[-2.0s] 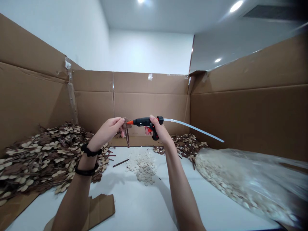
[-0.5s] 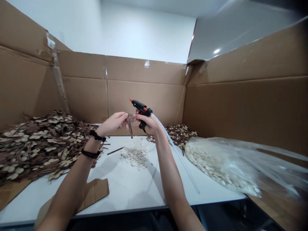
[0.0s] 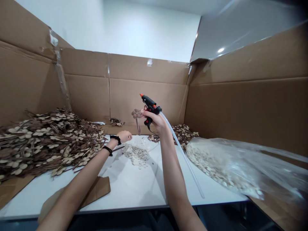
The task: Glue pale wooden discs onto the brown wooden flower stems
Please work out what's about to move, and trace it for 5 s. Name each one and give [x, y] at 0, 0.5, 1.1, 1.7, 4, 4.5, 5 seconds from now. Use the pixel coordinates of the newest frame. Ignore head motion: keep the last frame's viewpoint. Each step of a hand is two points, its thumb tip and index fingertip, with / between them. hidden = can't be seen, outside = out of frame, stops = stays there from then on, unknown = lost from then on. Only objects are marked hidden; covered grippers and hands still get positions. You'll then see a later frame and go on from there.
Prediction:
black hot glue gun with orange nozzle: [151, 105] [152, 104] [152, 103] [146, 105] [186, 118] [171, 103] [145, 106]
left hand: [133, 137]/[132, 139] [131, 145]/[131, 145] [132, 109]/[131, 111] [134, 111]/[131, 114] [114, 139]/[111, 140] [123, 115]/[122, 114] [116, 110]/[119, 112]
right hand: [142, 111]/[144, 110] [143, 110]/[145, 109] [143, 107]/[144, 109] [138, 110]/[140, 111] [180, 112]/[181, 115] [163, 102]/[160, 107] [144, 103]/[141, 116]

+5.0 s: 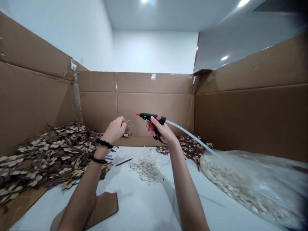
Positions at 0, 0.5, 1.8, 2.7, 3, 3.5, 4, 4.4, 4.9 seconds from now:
black hot glue gun with orange nozzle: [152, 119] [149, 119] [151, 121] [154, 117] [154, 118] [163, 116] [162, 116] [161, 115] [159, 116]
brown wooden flower stem: [126, 124] [116, 123] [132, 120] [132, 121] [140, 125] [147, 122] [145, 123] stops
left hand: [124, 123]/[126, 125] [120, 130]/[117, 112] [133, 123]/[127, 104] [133, 123]/[133, 114] [140, 128]/[139, 117] [139, 147]/[143, 147] [140, 157]/[142, 157] [141, 157]/[141, 157] [139, 122]/[138, 123]
right hand: [151, 116]/[148, 128] [148, 117]/[146, 128] [154, 114]/[151, 128] [150, 115]/[151, 124] [144, 125]/[147, 123] [153, 121]/[156, 119] [151, 122]/[155, 119] [151, 122]/[155, 119] [149, 122]/[152, 121]

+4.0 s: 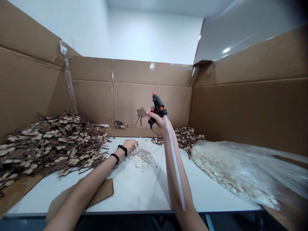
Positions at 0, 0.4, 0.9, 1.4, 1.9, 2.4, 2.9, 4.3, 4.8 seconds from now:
black hot glue gun with orange nozzle: [158, 107] [158, 106] [156, 107] [150, 107] [150, 107] [149, 108] [148, 108] stops
brown wooden flower stem: [141, 114] [141, 114] [140, 113] [136, 115] stops
left hand: [135, 147]/[138, 147] [137, 146]/[136, 147] [135, 112]/[134, 114] [136, 114]/[133, 116] [136, 114]/[130, 115] [137, 114]/[135, 117] [137, 114]/[136, 118] [136, 115]/[135, 118] [134, 116]/[132, 119]
right hand: [147, 112]/[151, 110] [147, 112]/[151, 110] [145, 113]/[148, 111] [140, 114]/[143, 114] [140, 114]/[143, 114] [140, 114]/[142, 114] stops

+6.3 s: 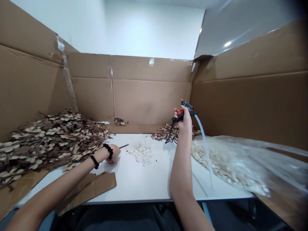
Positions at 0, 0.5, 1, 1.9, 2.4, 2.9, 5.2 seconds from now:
black hot glue gun with orange nozzle: [187, 109] [175, 103] [156, 106] [155, 105] [158, 99] stops
brown wooden flower stem: [111, 160] [140, 102] [131, 98] [132, 99] [137, 104] [141, 110] [142, 111]
left hand: [112, 163]/[112, 162] [139, 106]/[135, 104] [133, 105]/[134, 104] [134, 106]/[134, 103] [138, 109]/[138, 107] [141, 118]/[142, 114] unknown
right hand: [181, 106]/[182, 110] [180, 98]/[169, 109] [161, 99]/[153, 115] [160, 98]/[156, 116] [148, 103]/[149, 106] [145, 108]/[148, 107] [147, 107]/[151, 107]

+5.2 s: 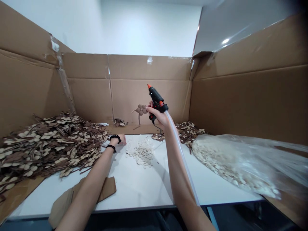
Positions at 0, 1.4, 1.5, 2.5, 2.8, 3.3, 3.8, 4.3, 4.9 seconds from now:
black hot glue gun with orange nozzle: [157, 99] [155, 99] [154, 99] [151, 101] [151, 101] [151, 101] [150, 100] [148, 101] [145, 103]
brown wooden flower stem: [141, 110] [140, 108] [139, 108] [138, 111] [137, 111] [137, 110] [137, 112] [136, 113] [135, 116]
pale wooden disc: hidden [136, 106] [135, 106] [136, 110] [137, 111] [138, 110] [137, 111] [137, 112] [135, 114]
right hand: [146, 107]/[150, 106] [144, 105]/[147, 106] [144, 105]/[147, 106] [141, 108]/[144, 108] [141, 108]/[144, 107] [141, 107]/[144, 107] [140, 108]/[143, 109] [138, 109]/[142, 109] [136, 112]/[141, 111]

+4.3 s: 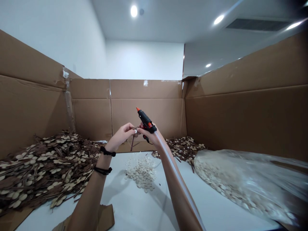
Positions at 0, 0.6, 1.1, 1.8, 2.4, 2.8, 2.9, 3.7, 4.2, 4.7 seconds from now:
black hot glue gun with orange nozzle: [146, 121] [143, 123] [143, 127] [183, 126] [180, 121] [167, 119] [166, 119] [162, 120] [159, 121] [156, 122]
brown wooden flower stem: [135, 132] [134, 135] [137, 141] hidden hidden hidden hidden hidden hidden hidden
pale wooden disc: [136, 132] [134, 133] [137, 140] hidden hidden hidden hidden hidden hidden hidden
left hand: [138, 130]/[135, 132] [135, 131]/[132, 133] [118, 125]/[121, 125] [117, 124]/[117, 129] [114, 123]/[115, 127] [112, 124]/[113, 132] [112, 125]/[114, 133] [123, 149]/[123, 147] [136, 158]/[135, 154] unknown
right hand: [137, 129]/[140, 128] [135, 131]/[139, 129] [137, 138]/[140, 136] [173, 126]/[177, 127] [168, 123]/[174, 123] [157, 125]/[162, 124] [156, 125]/[161, 124] [153, 126]/[157, 126] [151, 126]/[153, 125] [149, 127]/[151, 125]

